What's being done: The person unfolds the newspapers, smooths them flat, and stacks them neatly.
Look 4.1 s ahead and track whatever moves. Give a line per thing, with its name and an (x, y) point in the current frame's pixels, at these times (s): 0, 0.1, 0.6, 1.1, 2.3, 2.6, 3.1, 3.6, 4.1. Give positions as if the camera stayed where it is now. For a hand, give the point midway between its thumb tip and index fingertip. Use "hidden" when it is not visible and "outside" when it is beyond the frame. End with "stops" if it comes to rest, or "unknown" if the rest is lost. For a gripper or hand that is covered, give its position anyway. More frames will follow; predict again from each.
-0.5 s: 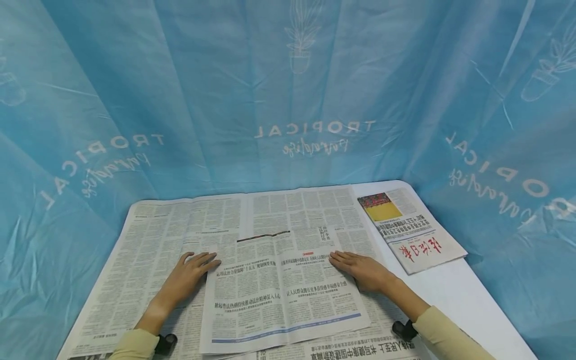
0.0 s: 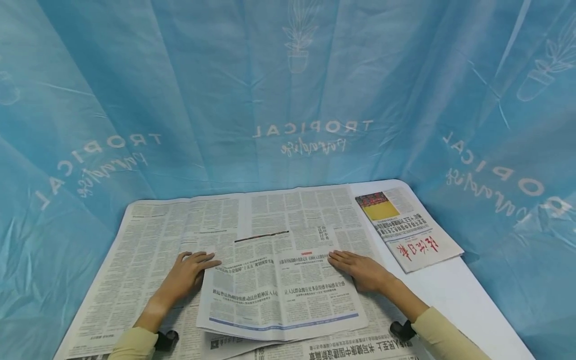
newspaper with red masthead: (277, 287) (277, 286) (276, 284) (278, 287) (281, 269) stops
left hand: (213, 266) (213, 266) (215, 267) (212, 267) (214, 243) (220, 243) (220, 250) (221, 256) (221, 256)
right hand: (341, 268) (341, 268) (336, 267) (339, 272) (355, 227) (350, 229) (346, 240) (341, 247) (341, 249)

